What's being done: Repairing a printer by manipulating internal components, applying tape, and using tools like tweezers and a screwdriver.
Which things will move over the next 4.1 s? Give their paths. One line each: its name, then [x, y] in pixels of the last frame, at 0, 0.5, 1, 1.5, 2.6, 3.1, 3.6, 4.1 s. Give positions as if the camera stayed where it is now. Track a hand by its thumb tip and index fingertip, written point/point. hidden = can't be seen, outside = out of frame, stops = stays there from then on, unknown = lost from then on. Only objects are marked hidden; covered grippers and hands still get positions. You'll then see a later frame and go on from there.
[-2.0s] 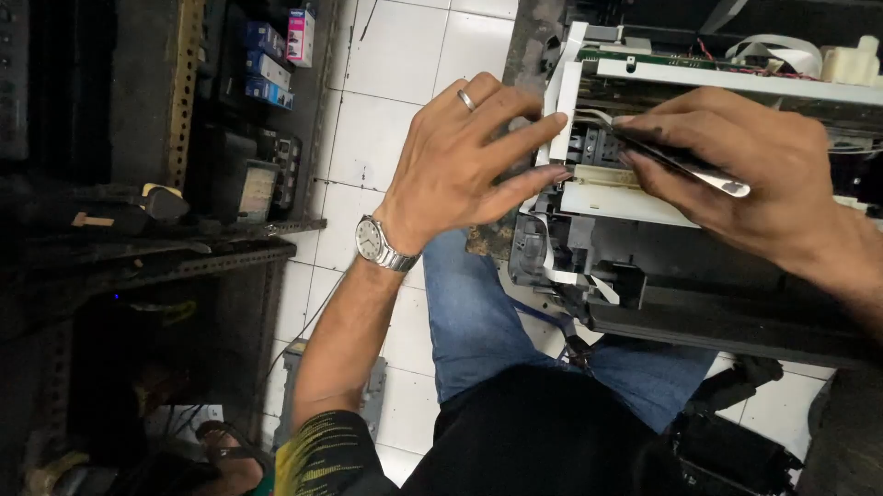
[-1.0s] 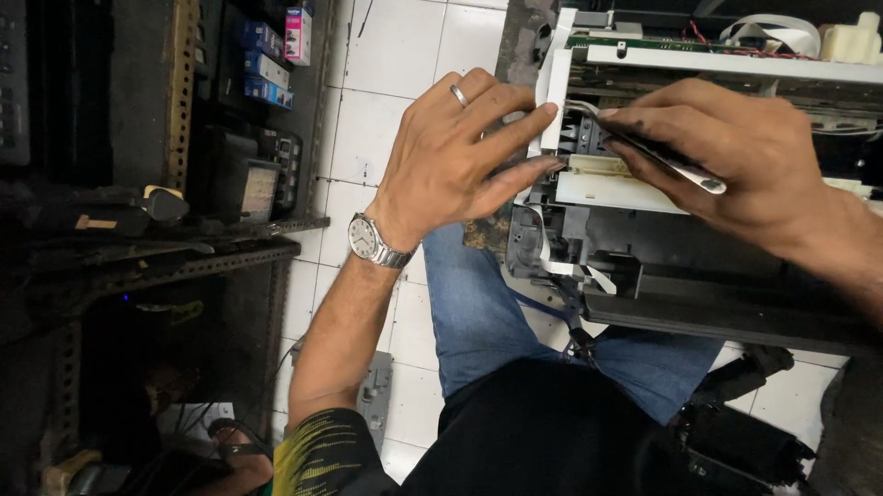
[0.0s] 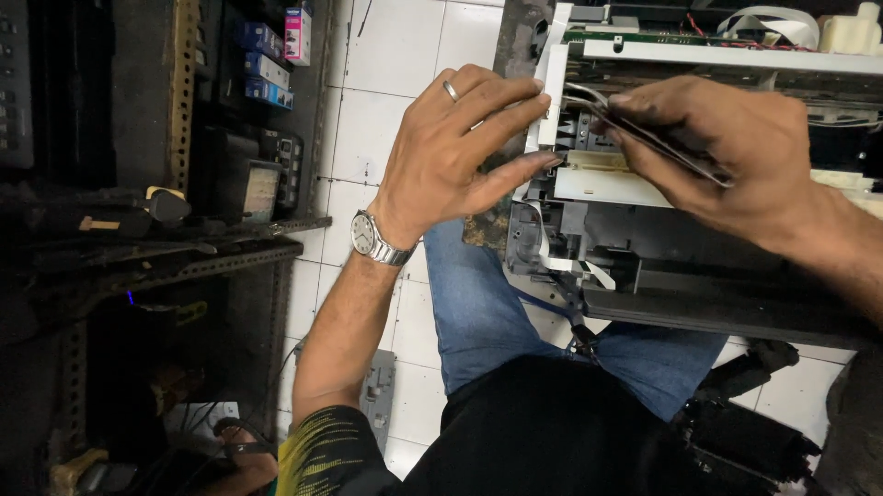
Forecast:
metal tweezers: [648, 139] [647, 141] [650, 132] [669, 94] [711, 66] [715, 60] [728, 56] [808, 47]
white flat ribbon cable: [539, 83] [539, 83] [539, 83] [539, 83] [548, 95] [546, 92] [548, 85] [538, 115]
left hand: [558, 153]/[546, 104] [560, 157]/[548, 105] [559, 156]/[550, 104] [544, 123]/[554, 99] [556, 105]/[548, 85] [555, 104]/[543, 94] [552, 102]/[544, 89] outside
right hand: [623, 140]/[642, 119] [625, 145]/[623, 113] [622, 138]/[623, 106] [632, 113]/[644, 97] [658, 88]/[664, 63] [666, 81]/[672, 50] [673, 80]/[677, 47] [731, 76]/[725, 37]

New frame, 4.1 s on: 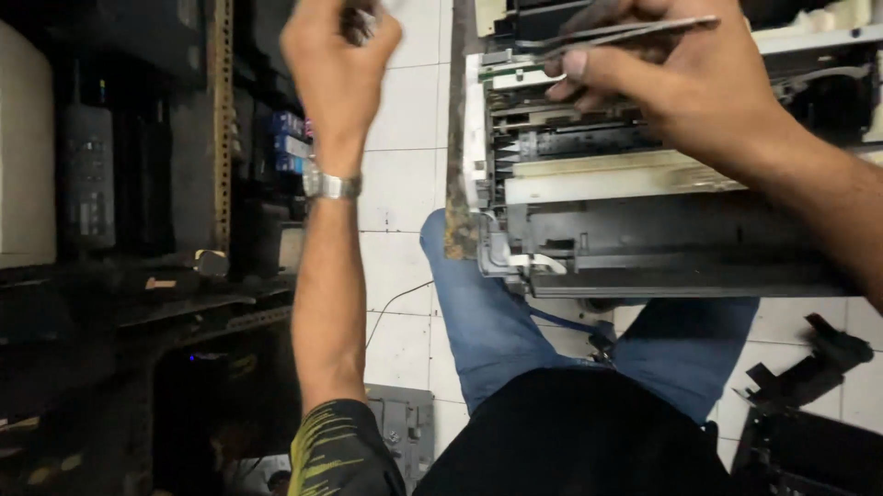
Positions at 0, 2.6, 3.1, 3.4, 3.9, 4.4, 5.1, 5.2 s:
white flat ribbon cable: [472, 127] [472, 127] [470, 119] [474, 117] [450, 118] [475, 107] [448, 118] [464, 115]
left hand: [385, 12]/outside [385, 261]/[386, 266] [467, 108]/[469, 126] [457, 97]/[464, 109] [448, 96]/[459, 111] [464, 106]/[473, 114] [437, 103]/[453, 111] [448, 108]/[464, 111]

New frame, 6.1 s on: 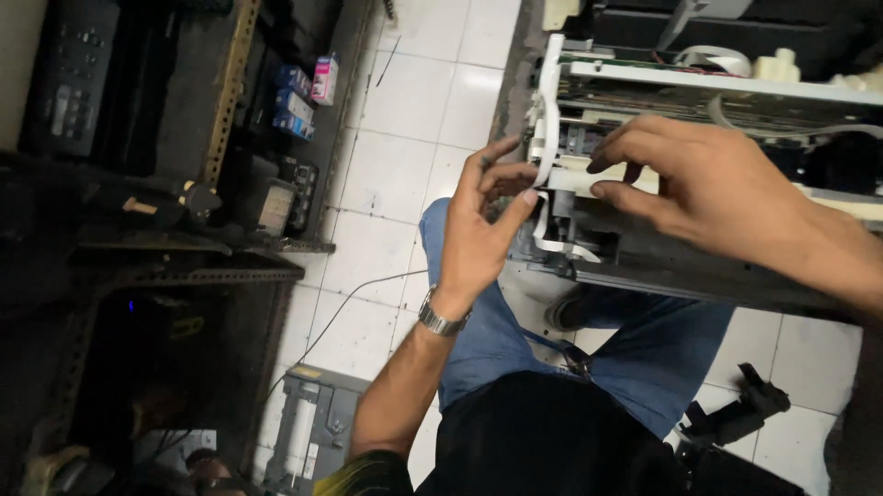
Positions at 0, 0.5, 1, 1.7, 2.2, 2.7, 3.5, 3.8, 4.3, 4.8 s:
white flat ribbon cable: [550, 121] [580, 123] [535, 100] [528, 107] stops
roll of white tape: hidden hidden hidden outside outside outside [834, 276] [761, 243] [792, 218] [832, 198]
left hand: [533, 199]/[512, 140] [574, 186]/[554, 124] [560, 110]/[526, 44] [522, 132]/[526, 103] [497, 158]/[489, 128] [756, 357]/[801, 328] [791, 359]/[792, 325] [727, 319]/[738, 288] [749, 308]/[747, 294] [830, 319]/[791, 333]
right hand: [612, 192]/[608, 160] outside outside outside outside outside [818, 308]/[811, 281] [778, 304]/[808, 276] outside outside

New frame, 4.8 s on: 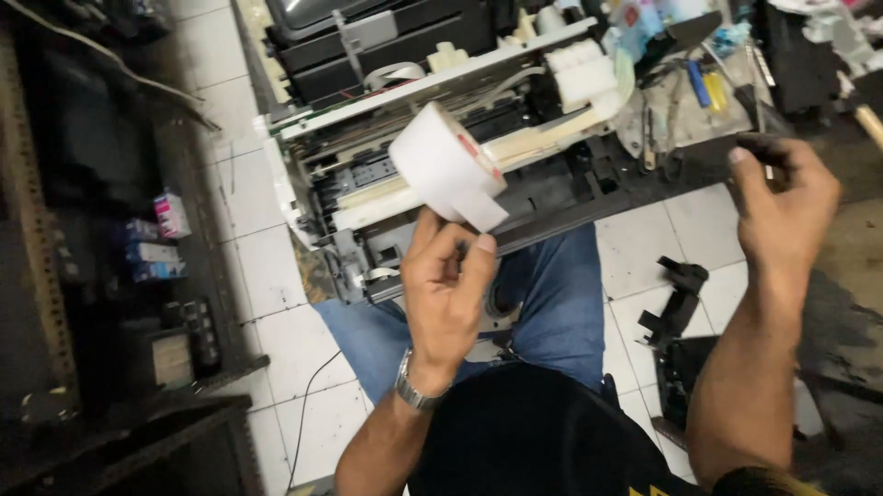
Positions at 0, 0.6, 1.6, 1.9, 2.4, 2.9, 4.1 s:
roll of white tape: [446, 160] [506, 168] [485, 134] [458, 123] [442, 111] stops
black-handled scissors: [672, 141] [672, 141] [672, 141] [672, 141] [709, 181] [574, 320] [503, 287]
left hand: [494, 245]/[488, 267] [502, 243]/[492, 229] [500, 208]/[495, 206] [491, 209]/[487, 207] [476, 212]/[473, 210] [481, 208]/[474, 206] [470, 195]/[461, 199]
right hand: [741, 161]/[747, 144] [550, 217]/[558, 184] [693, 162]/[711, 150] [672, 161]/[696, 167] [715, 167]/[720, 181] [585, 375]/[573, 364] [523, 307]/[507, 305]

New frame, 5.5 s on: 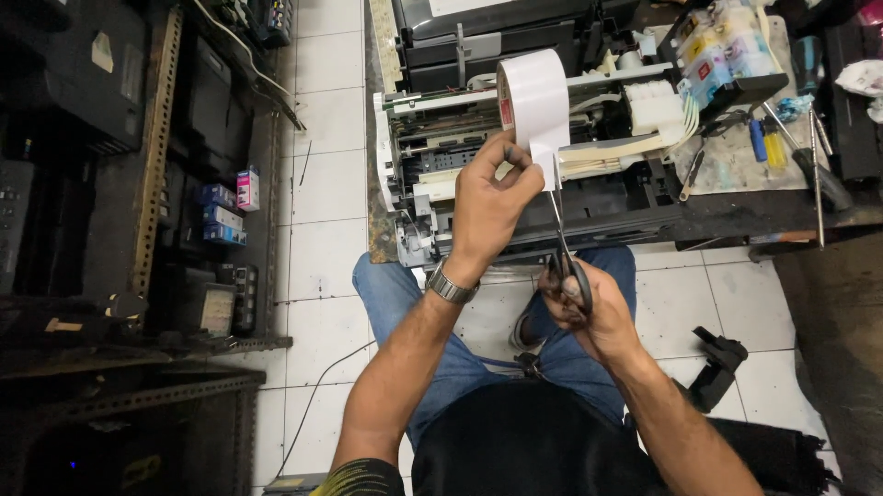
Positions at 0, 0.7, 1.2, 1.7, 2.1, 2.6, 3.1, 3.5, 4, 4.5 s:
roll of white tape: [533, 99] [531, 100] [532, 99] [541, 99] [581, 124] [586, 123] [578, 121] [579, 119] [580, 121] [587, 129]
black-handled scissors: [564, 251] [560, 243] [559, 243] [572, 287] [650, 267] [641, 256] [636, 251] [636, 249] [636, 251] [644, 264]
left hand: [538, 168]/[530, 172] [537, 171]/[529, 175] [538, 171]/[530, 175] [530, 175]/[526, 179] [549, 200]/[543, 202] [541, 196]/[547, 202] [542, 193]/[546, 199] [542, 193]/[542, 201] [540, 192]/[547, 198] [546, 200]/[552, 205]
right hand: [568, 278]/[556, 285] [559, 269]/[553, 277] [556, 272]/[550, 279] [594, 336]/[552, 311] [683, 309]/[683, 311] [672, 293]/[683, 297] [672, 290]/[674, 299] [674, 291]/[678, 298] [668, 292]/[685, 297] [680, 304]/[640, 290]

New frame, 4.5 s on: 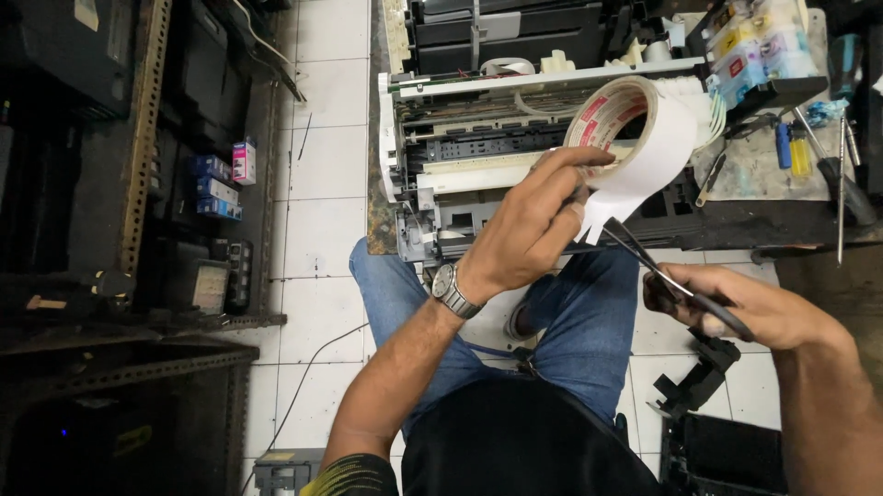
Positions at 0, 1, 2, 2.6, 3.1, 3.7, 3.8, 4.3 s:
roll of white tape: [631, 135] [593, 98] [545, 121] [542, 125] [543, 118] [528, 125] [529, 124] [518, 77]
black-handled scissors: [668, 280] [762, 174] hidden hidden hidden [711, 196] stops
left hand: [576, 210]/[582, 215] [584, 206]/[581, 196] [556, 201]/[556, 192] [551, 197]/[510, 165] [545, 198]/[506, 186] [541, 192]/[489, 204] [543, 191]/[488, 205] [521, 180]/[450, 183]
right hand: [702, 324]/[655, 301] [761, 197]/[793, 202] [616, 192]/[617, 187] [604, 181]/[606, 179] [597, 179]/[606, 188] [583, 192]/[600, 206] [581, 193]/[599, 207] [609, 189]/[616, 196]

